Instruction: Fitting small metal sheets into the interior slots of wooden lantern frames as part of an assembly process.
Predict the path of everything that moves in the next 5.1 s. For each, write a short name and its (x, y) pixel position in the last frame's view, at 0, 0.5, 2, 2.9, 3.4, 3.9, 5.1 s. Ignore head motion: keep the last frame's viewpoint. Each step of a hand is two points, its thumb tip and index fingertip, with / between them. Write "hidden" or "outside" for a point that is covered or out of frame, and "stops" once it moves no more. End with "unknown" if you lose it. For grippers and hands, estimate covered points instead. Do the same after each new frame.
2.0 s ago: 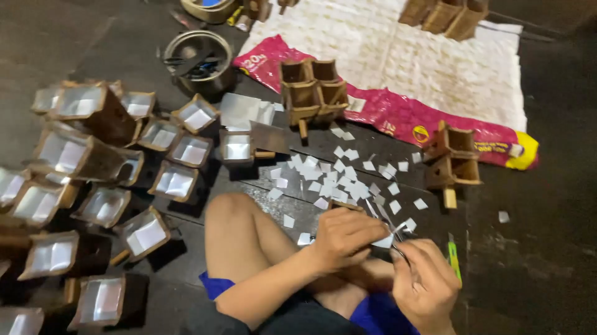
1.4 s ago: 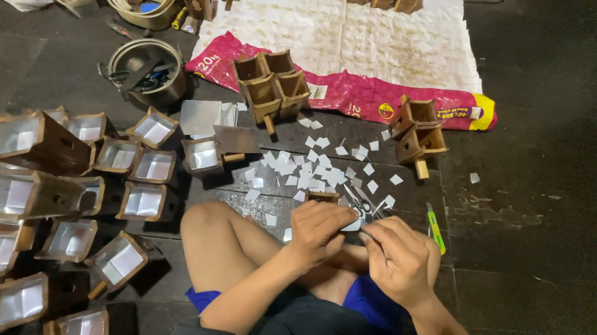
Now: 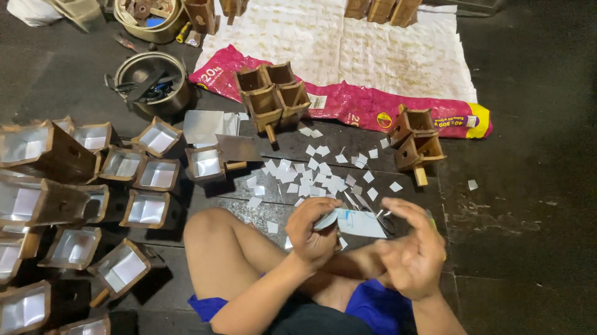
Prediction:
folded silver metal sheet: (351, 222) (370, 220) (357, 224) (354, 233) (349, 241) (348, 233) (343, 251)
left hand: (340, 217)/(333, 207) (364, 233)/(365, 219) (354, 230)/(354, 220) (344, 216)/(350, 217) (331, 232)/(343, 216) (336, 207)/(347, 202) (340, 276)/(337, 235)
right hand: (380, 244)/(393, 207) (380, 235)/(381, 214) (368, 231)/(366, 218) (364, 230)/(365, 219) (363, 226)/(361, 222) (362, 222)/(359, 215) (350, 278)/(346, 218)

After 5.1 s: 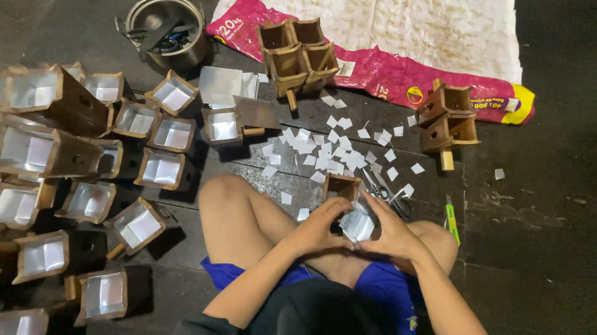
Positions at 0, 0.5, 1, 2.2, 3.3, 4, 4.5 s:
folded silver metal sheet: (356, 223) (339, 192) (336, 191) (338, 191) (341, 199) stops
left hand: (352, 248)/(352, 208) (332, 213)/(323, 189) (322, 207)/(318, 189) (327, 209)/(325, 202) (334, 190)/(342, 172) (346, 216)/(336, 181) (345, 219)/(336, 183)
right hand: (359, 250)/(361, 190) (348, 214)/(346, 165) (346, 212)/(342, 169) (343, 208)/(341, 175) (347, 217)/(345, 179) (357, 202)/(354, 202) (358, 206)/(355, 206)

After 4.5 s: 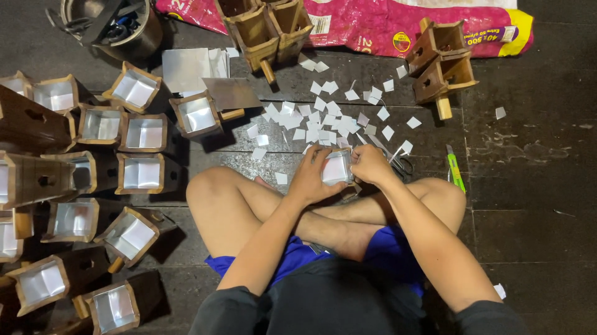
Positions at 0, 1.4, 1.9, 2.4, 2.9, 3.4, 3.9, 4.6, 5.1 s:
left hand: (345, 186)/(331, 149) (315, 154)/(324, 148) (316, 154)/(323, 147) (317, 155)/(324, 147) (325, 184)/(321, 144) (327, 186)/(325, 147) (321, 163)/(321, 154) (321, 161)/(322, 152) (339, 181)/(336, 151)
right hand: (358, 169)/(354, 170) (356, 166)/(357, 170) (354, 166)/(356, 169) (334, 192)/(331, 184) (338, 183)/(340, 182) (343, 184)/(329, 166) (343, 188)/(330, 158) (342, 185)/(335, 152) (356, 164)/(355, 163)

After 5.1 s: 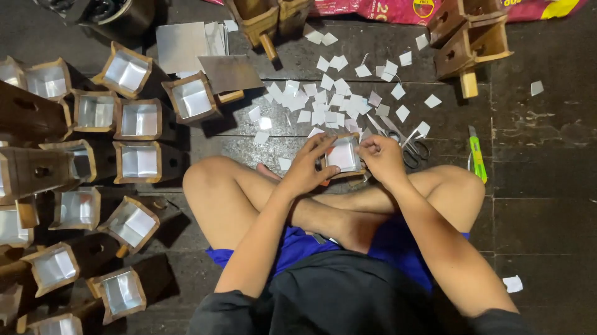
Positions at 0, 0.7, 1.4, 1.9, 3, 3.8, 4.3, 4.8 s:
folded silver metal sheet: (343, 155) (343, 155) (341, 153) (341, 152) (345, 163) (345, 163) (341, 167) (337, 168)
wooden lantern frame: (343, 158) (343, 158) (341, 155) (341, 154) (345, 164) (345, 164) (341, 169) (336, 170)
left hand: (339, 171)/(337, 137) (343, 173)/(339, 137) (333, 182)/(330, 167) (330, 174)/(328, 172) (332, 189)/(330, 146) (332, 189)/(329, 145) (330, 202)/(328, 148) (321, 194)/(325, 145)
right hand: (360, 151)/(360, 148) (364, 151)/(361, 152) (353, 168)/(355, 173) (353, 167)/(351, 169) (358, 189)/(362, 148) (360, 182)/(353, 139) (357, 181)/(350, 145) (347, 190)/(338, 150)

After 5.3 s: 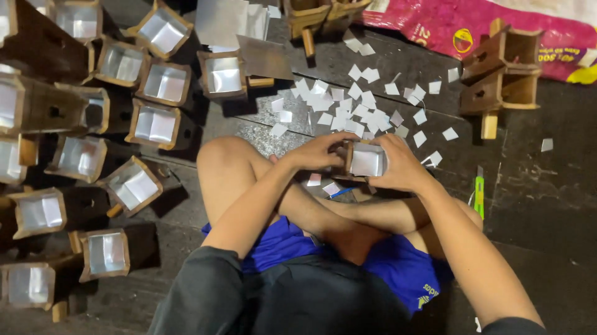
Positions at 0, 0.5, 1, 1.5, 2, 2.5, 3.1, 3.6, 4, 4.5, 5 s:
folded silver metal sheet: (367, 161) (364, 161) (358, 165) (351, 169) (348, 171) (348, 171) (349, 173) stops
wooden lantern frame: (359, 162) (355, 163) (347, 163) (345, 168) (342, 172) (343, 173) (344, 174) (344, 175) (345, 175) (346, 176) (350, 177)
left hand: (340, 165)/(356, 138) (341, 159)/(353, 137) (333, 162)/(324, 153) (329, 157)/(333, 139) (328, 184)/(336, 142) (334, 174)/(336, 141) (323, 184)/(332, 145) (330, 192)/(339, 148) (332, 192)/(340, 149) (338, 168)/(343, 150) (342, 181)/(343, 150)
right hand: (373, 180)/(372, 144) (368, 182)/(369, 145) (348, 185)/(376, 149) (343, 190)/(362, 151) (346, 197)/(352, 150) (347, 196)/(348, 152) (347, 196)/(351, 151) (346, 194)/(347, 154) (344, 195)/(345, 154) (345, 195)/(343, 157) (345, 197)/(350, 149)

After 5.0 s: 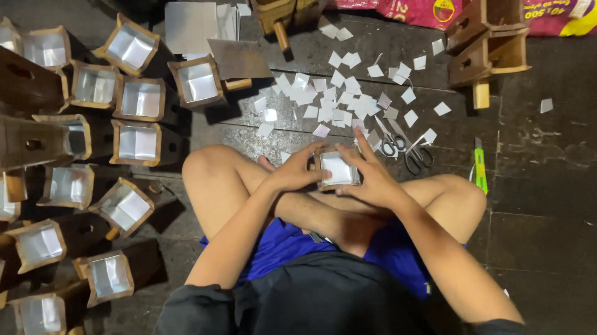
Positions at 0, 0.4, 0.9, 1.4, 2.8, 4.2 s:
left hand: (330, 176)/(329, 144) (335, 188)/(326, 135) (335, 190)/(325, 142) (334, 186)/(324, 140) (326, 176)/(323, 141) (324, 160)/(317, 143)
right hand: (335, 192)/(334, 142) (348, 185)/(361, 143) (356, 165)/(359, 159) (357, 158)/(357, 154) (342, 181)/(356, 164) (351, 157)/(357, 151)

